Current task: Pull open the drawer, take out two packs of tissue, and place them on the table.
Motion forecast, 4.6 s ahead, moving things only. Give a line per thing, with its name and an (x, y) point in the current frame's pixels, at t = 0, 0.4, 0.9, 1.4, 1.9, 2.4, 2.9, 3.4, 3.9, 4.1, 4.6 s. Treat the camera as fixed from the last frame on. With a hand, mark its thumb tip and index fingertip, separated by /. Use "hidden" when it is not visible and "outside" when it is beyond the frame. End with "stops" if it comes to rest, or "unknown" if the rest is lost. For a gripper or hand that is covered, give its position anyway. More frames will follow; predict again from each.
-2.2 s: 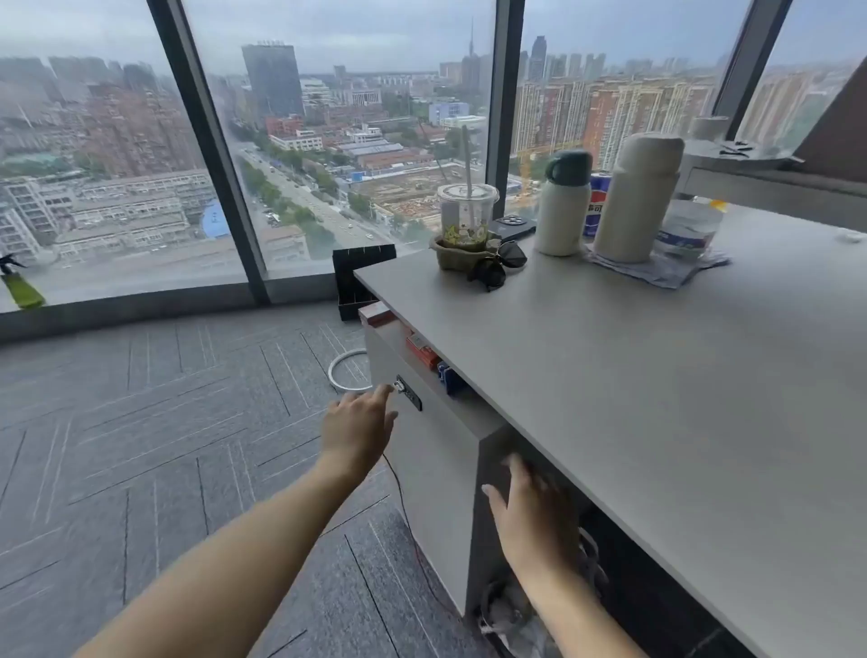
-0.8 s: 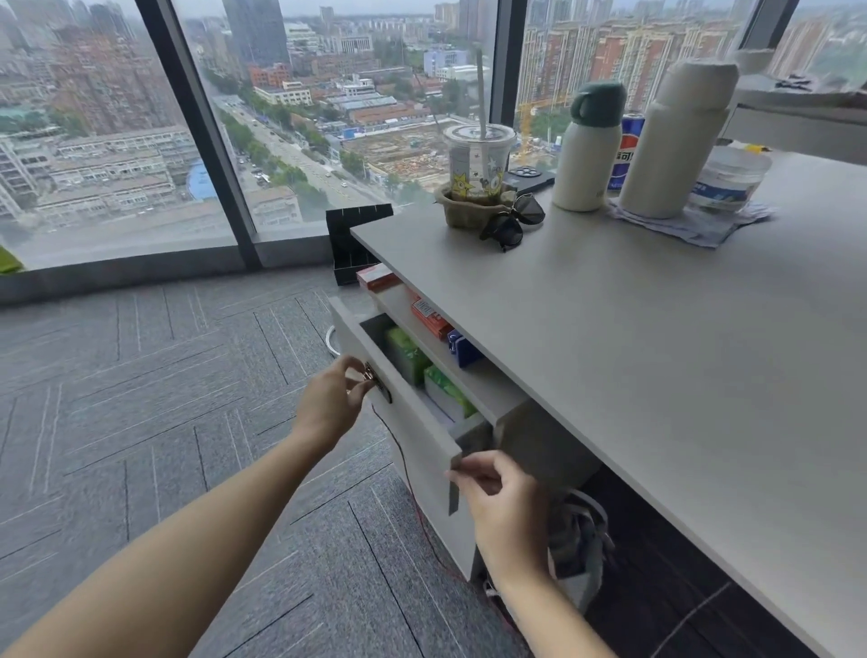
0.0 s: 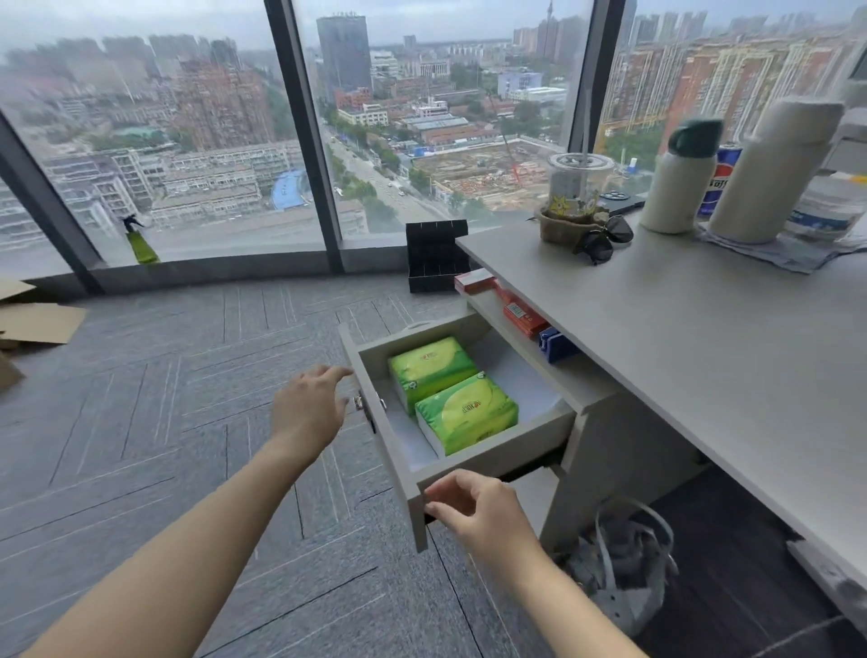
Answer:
green tissue pack: (466, 414) (469, 412) (464, 421) (450, 379) (577, 296) (855, 419) (865, 394) stops
green tissue pack: (431, 370) (431, 370) (431, 370) (431, 370) (431, 370) (431, 370) (431, 370) (431, 370) (430, 369) (429, 369) (428, 327)
left hand: (347, 396)/(351, 367) (476, 413)/(447, 364) (466, 442)/(445, 389) (453, 408)/(442, 343) (580, 337)/(582, 242) outside/(860, 355) (743, 309)/(735, 297) (446, 356)/(425, 335) (436, 375)/(386, 360) (426, 373)/(387, 355) (423, 334)/(384, 310)
right hand: (427, 505)/(428, 502) (480, 407)/(469, 370) (488, 423)/(460, 379) (476, 395)/(457, 338) (618, 333)/(600, 230) outside outside (468, 366)/(467, 348) (450, 367)/(459, 341) (450, 365)/(455, 340) (453, 322)/(456, 290)

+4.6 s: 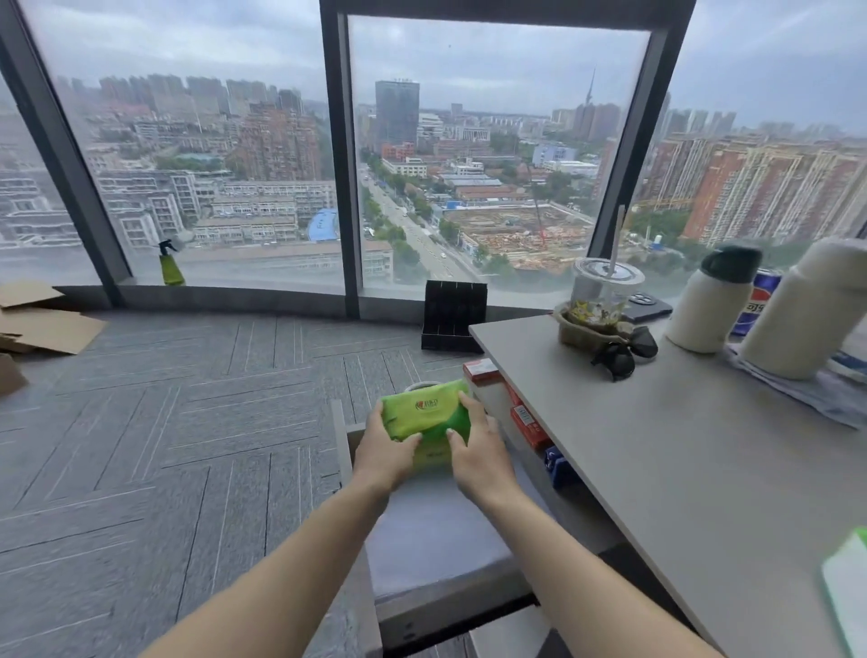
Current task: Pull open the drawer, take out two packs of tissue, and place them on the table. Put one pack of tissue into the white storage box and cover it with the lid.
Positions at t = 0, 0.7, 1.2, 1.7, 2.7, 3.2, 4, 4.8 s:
grey desk drawer: (440, 529) (440, 529) (440, 529) (440, 529) (440, 539) (469, 520) (523, 494) (523, 494)
green tissue pack: (427, 421) (843, 516) outside outside stops
left hand: (419, 432)/(382, 397) outside/(786, 445) outside outside (353, 614)/(360, 588) (427, 582)/(440, 563) (550, 544)/(563, 533) outside
right hand: (453, 425)/(461, 389) outside outside outside outside (445, 653)/(448, 657) (569, 646)/(578, 598) outside

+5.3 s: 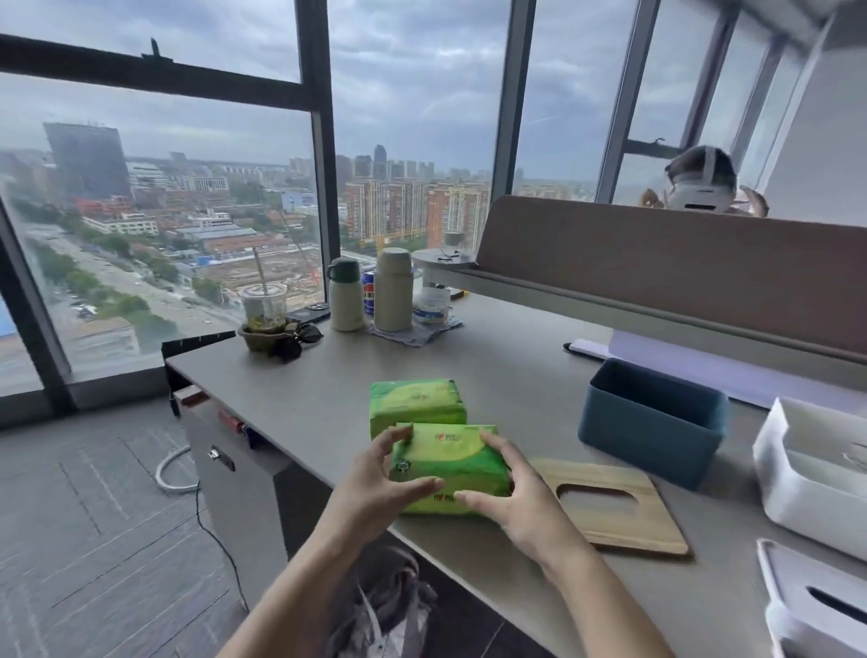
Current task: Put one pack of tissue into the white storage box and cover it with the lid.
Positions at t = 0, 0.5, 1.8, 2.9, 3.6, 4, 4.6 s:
green tissue pack: (448, 467) (527, 425) outside outside stops
white plastic lid: (817, 604) (817, 604) (817, 604) (817, 604) outside outside outside
left hand: (452, 494)/(419, 430) (539, 459)/(516, 385) outside outside outside outside outside
right hand: (453, 500)/(471, 435) (558, 460)/(567, 397) outside outside outside outside outside

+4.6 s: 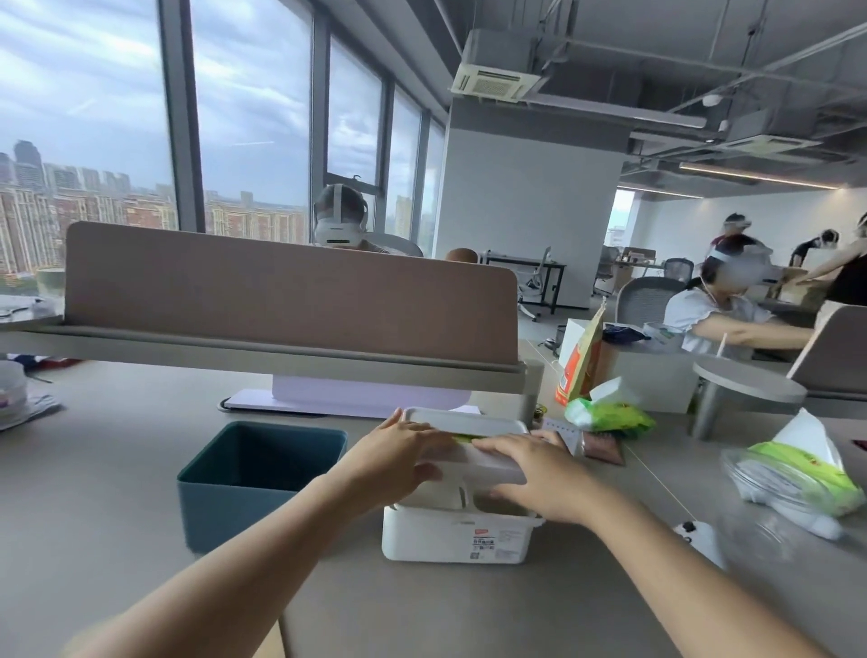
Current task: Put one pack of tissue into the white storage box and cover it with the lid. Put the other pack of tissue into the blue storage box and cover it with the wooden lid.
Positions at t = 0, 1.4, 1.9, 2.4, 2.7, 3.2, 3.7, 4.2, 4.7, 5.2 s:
white plastic lid: (463, 461) (457, 466) (458, 464) (458, 467) (459, 466) (455, 465) (436, 472) stops
left hand: (443, 464)/(459, 433) (442, 508)/(443, 450) (438, 474)/(424, 415) (438, 466)/(419, 416) (439, 461)/(418, 412) (401, 456)/(417, 450) (312, 468)/(336, 447) outside outside outside
right hand: (483, 485)/(476, 433) (516, 474)/(504, 458) (483, 465)/(494, 432) (475, 464)/(482, 420) (476, 462)/(480, 419) (501, 464)/(493, 454) (410, 487)/(404, 448) outside outside outside

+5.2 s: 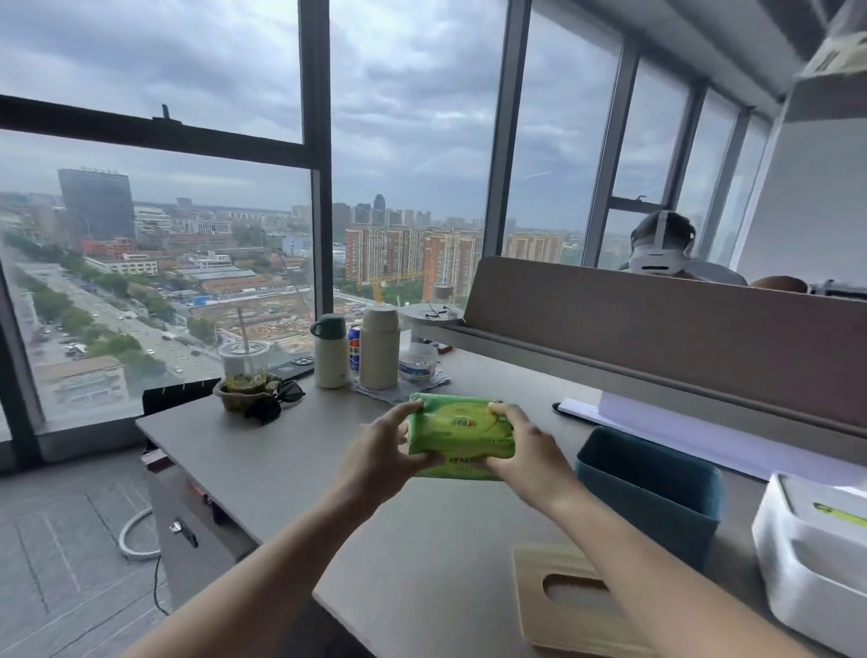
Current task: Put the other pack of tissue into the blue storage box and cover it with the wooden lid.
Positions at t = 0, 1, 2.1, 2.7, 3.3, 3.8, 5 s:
green tissue pack: (459, 436) (647, 462) (646, 474) stops
wooden slotted lid: (583, 600) (583, 600) (583, 600) (575, 594) (601, 498) (639, 464) (630, 479)
left hand: (440, 464)/(425, 403) (633, 456)/(626, 422) (617, 565)/(596, 499) outside/(565, 525) (588, 542)/(608, 425) (631, 480)/(638, 390) (608, 474)/(630, 423)
right hand: (473, 462)/(484, 407) (678, 467)/(697, 440) (656, 539)/(647, 522) outside/(603, 549) (646, 568)/(646, 449) (674, 501)/(678, 414) (665, 498)/(669, 434)

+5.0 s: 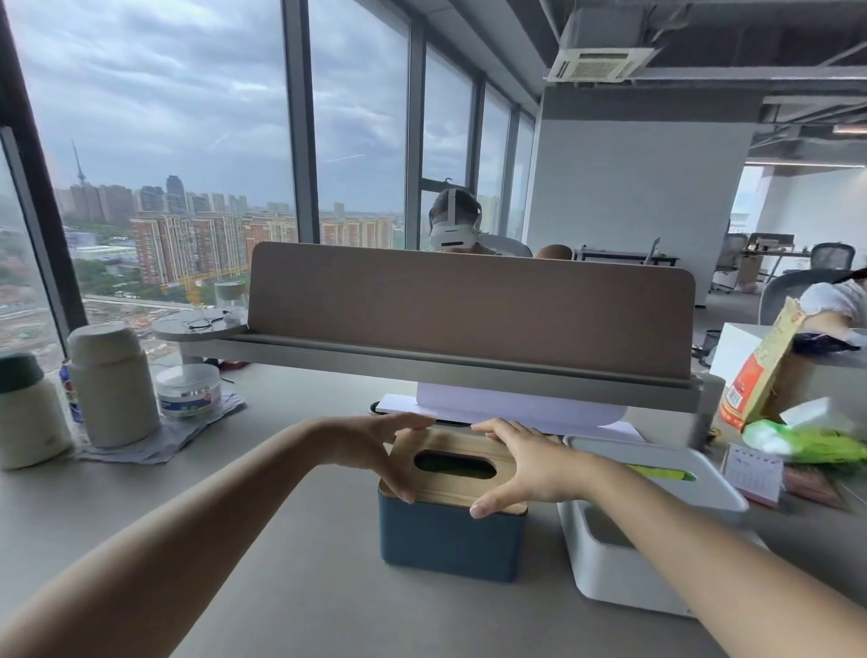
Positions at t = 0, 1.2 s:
left hand: (411, 498)/(435, 422) (413, 490)/(414, 419)

